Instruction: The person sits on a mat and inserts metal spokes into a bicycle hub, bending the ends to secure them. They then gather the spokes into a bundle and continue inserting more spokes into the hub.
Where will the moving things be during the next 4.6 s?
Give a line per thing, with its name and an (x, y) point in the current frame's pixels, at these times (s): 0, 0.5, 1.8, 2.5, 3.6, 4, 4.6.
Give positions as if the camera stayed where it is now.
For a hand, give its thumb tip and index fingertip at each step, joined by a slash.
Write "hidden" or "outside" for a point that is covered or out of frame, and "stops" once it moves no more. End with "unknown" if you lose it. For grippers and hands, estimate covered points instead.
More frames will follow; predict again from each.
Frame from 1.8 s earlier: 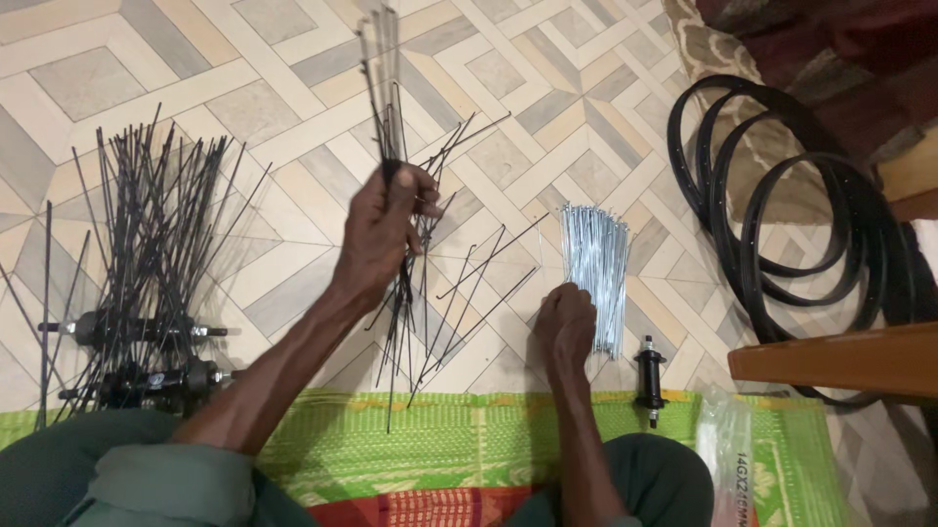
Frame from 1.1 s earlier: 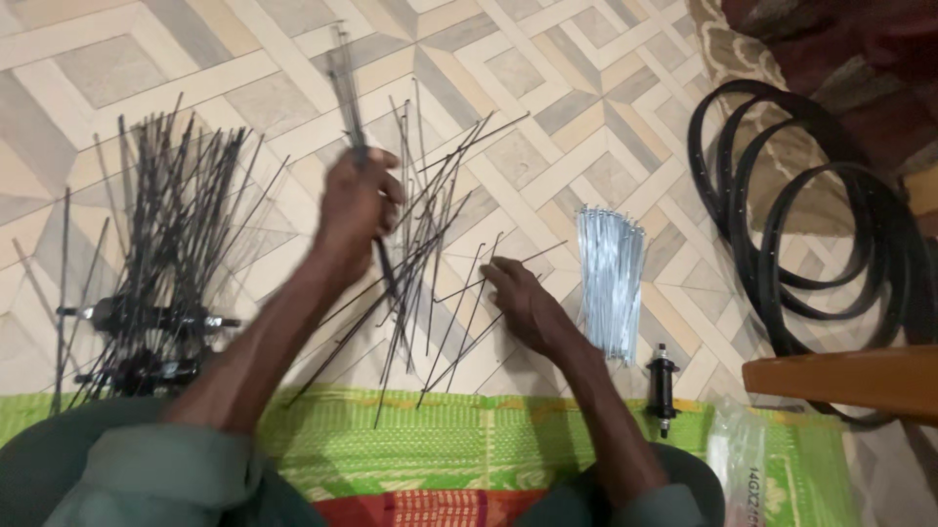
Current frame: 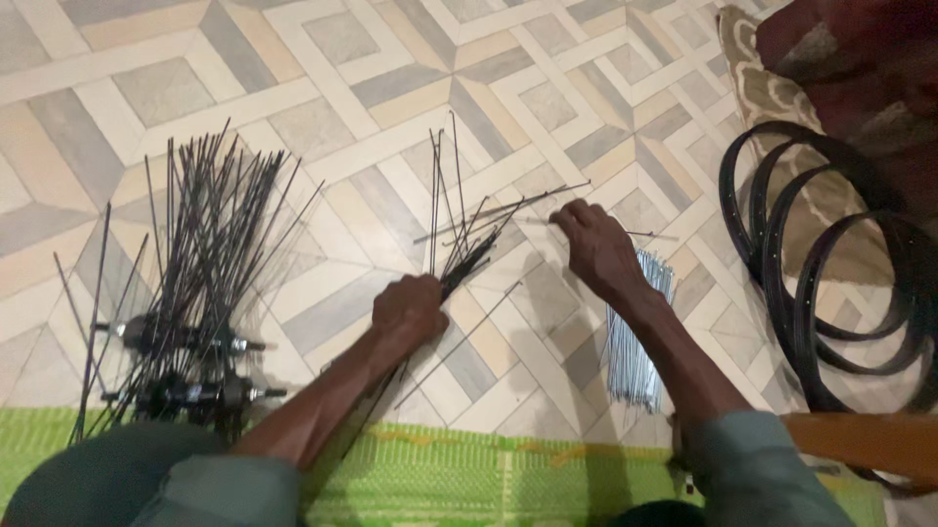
bundle of black spokes: (428, 300) (429, 294) (442, 290) (513, 306) (505, 288) (491, 289) (440, 253)
left hand: (435, 320)/(428, 308) (436, 314)/(429, 305) (456, 287)/(442, 311) (515, 337)/(490, 344) (524, 303)/(520, 289) (538, 282)/(523, 283) (495, 199)/(492, 210)
right hand: (580, 238)/(556, 221) (530, 209)/(533, 203) (621, 294)/(615, 278) (542, 268)/(530, 269) (482, 277)/(532, 223) (573, 239)/(545, 237) (540, 298)/(543, 292)

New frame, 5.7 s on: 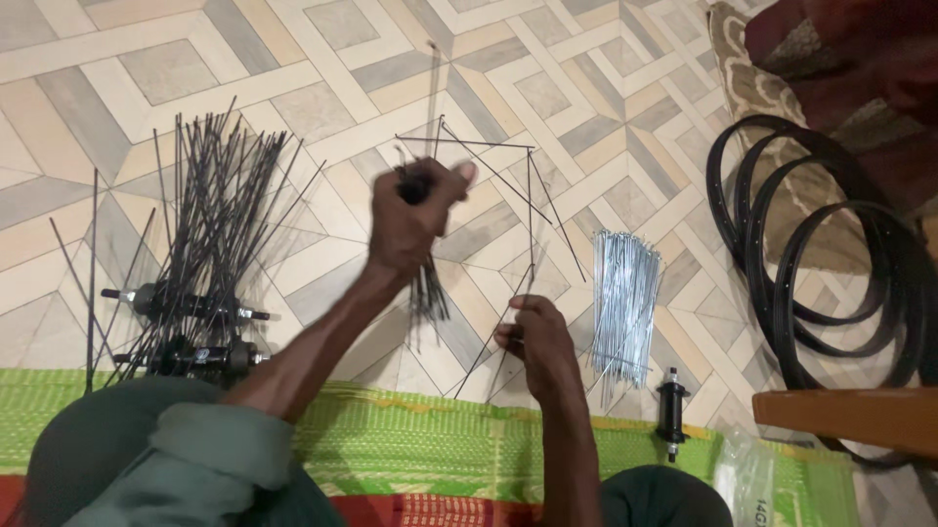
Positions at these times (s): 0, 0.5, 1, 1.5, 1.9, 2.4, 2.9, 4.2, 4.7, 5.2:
bundle of black spokes: (419, 234) (434, 237) (478, 256) (428, 230) (367, 229) (372, 244) (376, 234) (388, 244) (368, 245) (349, 243)
left hand: (472, 169)/(458, 204) (495, 198)/(478, 225) (538, 249)/(529, 221) (472, 179)/(444, 240) (388, 142)/(389, 195) (390, 167)/(398, 196) (391, 154)/(398, 192) (393, 154)/(401, 192) (367, 146)/(380, 183) (338, 136)/(356, 174)
right hand: (520, 314)/(512, 302) (448, 276)/(447, 240) (428, 284)/(449, 246) (478, 288)/(472, 235) (485, 165)/(483, 134) (442, 228)/(441, 217) (452, 224)/(452, 196) (461, 303)/(451, 286) (503, 222)/(551, 215) (497, 187)/(522, 186)

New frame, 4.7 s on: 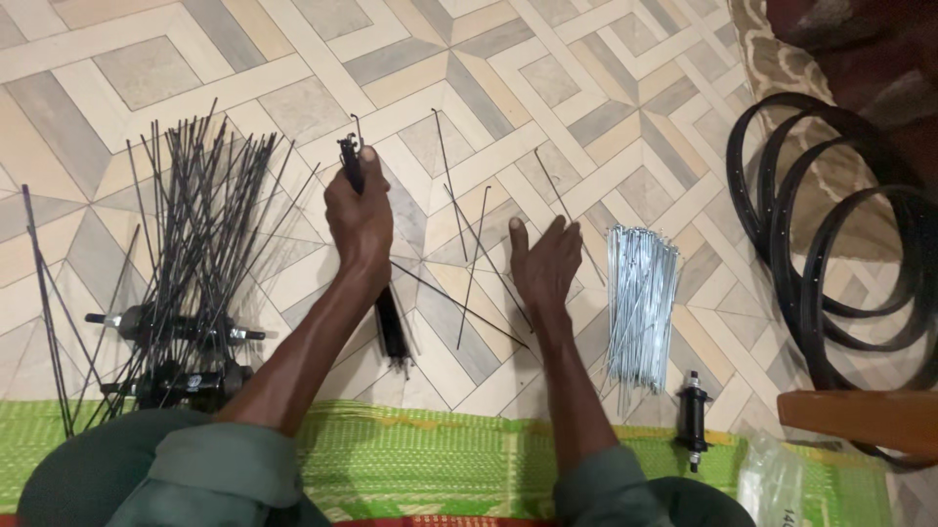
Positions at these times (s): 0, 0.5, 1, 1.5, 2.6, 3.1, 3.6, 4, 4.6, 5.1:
bundle of black spokes: (372, 252) (352, 250) (354, 243) (365, 211) (341, 161) (436, 226) (461, 235) (474, 249) (417, 226) (410, 234)
left hand: (369, 146)/(383, 185) (337, 136)/(357, 176) (333, 128)/(358, 168) (396, 118)/(400, 168) (358, 78)/(369, 155) (489, 181)/(489, 199) (525, 205)/(473, 220) (548, 251)/(527, 258) (482, 185)/(452, 236) (428, 151)/(414, 201)
right hand: (514, 221)/(564, 213) (507, 184)/(533, 182) (413, 317)/(416, 281) (433, 270)/(439, 265) (393, 258)/(394, 240) (472, 282)/(479, 266) (422, 296)/(447, 258) (415, 258)/(419, 245) (420, 284)/(415, 284) (426, 314)/(428, 306)

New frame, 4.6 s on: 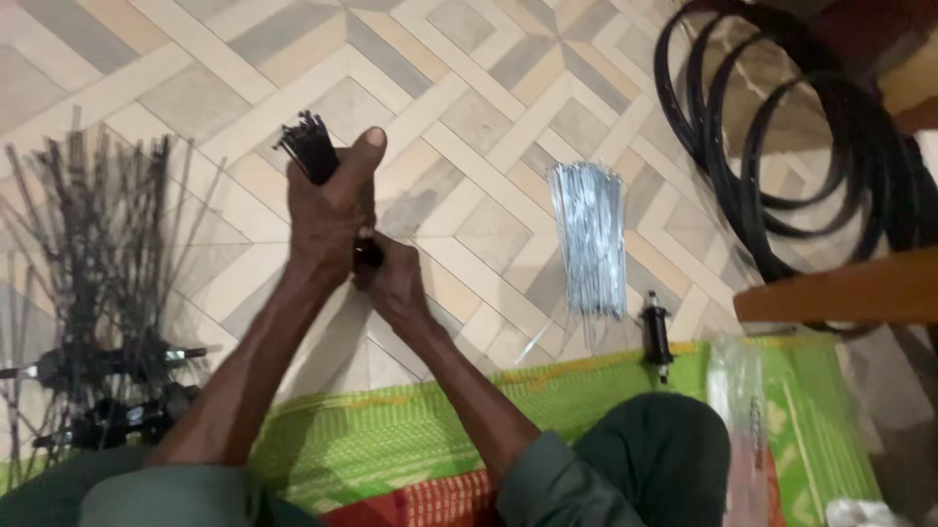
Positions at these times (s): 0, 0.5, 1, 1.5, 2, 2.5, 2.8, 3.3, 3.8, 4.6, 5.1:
bundle of black spokes: (337, 198) (330, 207) (554, 206) (392, 186) (419, 193) (413, 190) (415, 195) (405, 201) (410, 204) (350, 226) (381, 255)
left hand: (382, 136)/(363, 199) (318, 109)/(318, 169) (460, 195)/(453, 182) (403, 160)/(408, 164) (442, 192)/(438, 189) (441, 191)/(437, 192) (449, 196)/(454, 193) (442, 199)/(446, 194) (442, 198)/(448, 197) (351, 142)/(360, 182) (370, 164)/(399, 217)
right hand: (365, 260)/(359, 260) (367, 288)/(369, 279) (541, 253)/(542, 274) (557, 253)/(569, 243) (589, 267)/(609, 253) (617, 230)/(619, 209) (470, 211)/(470, 198) (446, 206)/(443, 190) (437, 214)/(442, 201) (562, 202)/(566, 192) (380, 319)/(379, 319)

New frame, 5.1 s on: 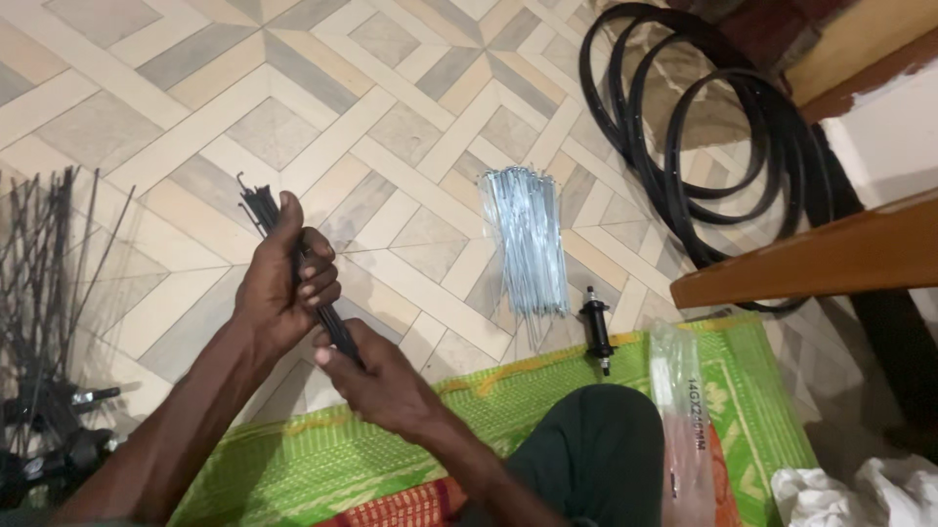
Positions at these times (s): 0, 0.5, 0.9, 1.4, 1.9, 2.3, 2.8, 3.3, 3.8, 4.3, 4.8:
bundle of black spokes: (308, 285) (663, 260) (668, 265) (690, 296) stops
slim black bicycle hub: (596, 329) (596, 329) (596, 329) (619, 342) (608, 330) (536, 314) (337, 321) (354, 297) (345, 301) (352, 225) (320, 205)
handful of silver spokes: hidden hidden hidden hidden hidden hidden hidden hidden (532, 280) (543, 268) (469, 313)
left hand: (292, 190)/(330, 242) (176, 94)/(231, 135) (176, 123)/(222, 152) (305, 239)/(322, 247) (345, 299)/(349, 288) (322, 269)/(324, 249) (324, 273)/(326, 286) (355, 292)/(343, 280) (345, 296)/(349, 286) (364, 246)/(363, 204) (333, 218)/(338, 175)
right hand: (316, 352)/(321, 349) (636, 272)/(649, 279) (649, 286)/(666, 276) (601, 320)/(625, 297) (585, 330)/(593, 308) (510, 304)/(511, 281) (530, 220)/(587, 220) (496, 246)/(521, 233) (519, 249)/(533, 237) (531, 277)/(528, 262) (456, 315)/(449, 300)

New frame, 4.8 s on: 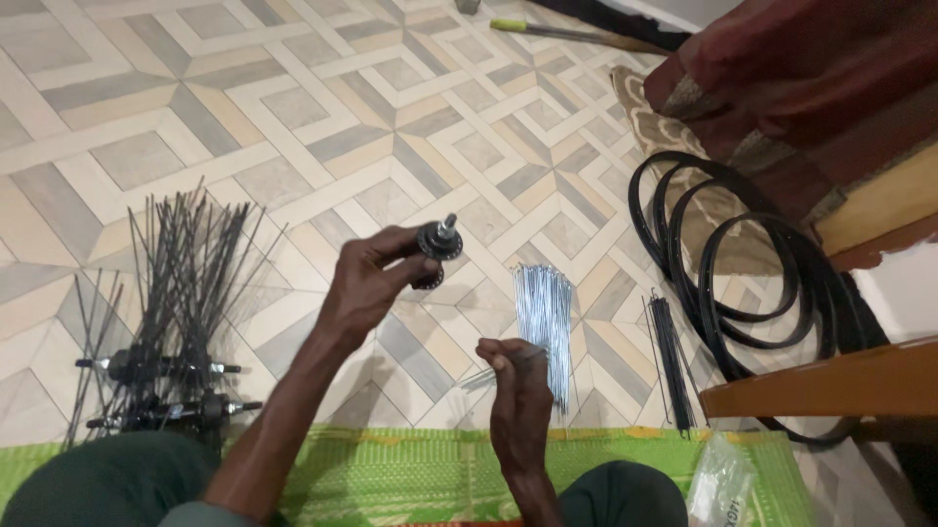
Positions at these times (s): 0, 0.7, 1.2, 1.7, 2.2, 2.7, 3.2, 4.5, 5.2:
slim black bicycle hub: (434, 252) (450, 266) (459, 273) (468, 286) (469, 275) (551, 194) (555, 84) (477, 219) (482, 233)
handful of silver spokes: (510, 360) (632, 263) (636, 248) (577, 259) (613, 305) (617, 323) (602, 305) (703, 198) (549, 238)
left hand: (430, 265)/(438, 237) (446, 273)/(459, 250) (453, 282)/(468, 262) (457, 294)/(475, 275) (462, 283)/(476, 255) (552, 204)/(568, 182) (563, 75)/(567, 60) (474, 223)/(491, 199) (476, 240)/(495, 214)
right hand: (500, 360)/(496, 347) (601, 263)/(608, 238) (601, 241)/(614, 221) (567, 272)/(549, 241) (582, 302)/(576, 295) (591, 338)/(596, 343) (579, 302)/(572, 299) (661, 185)/(674, 164) (551, 270)/(551, 269)

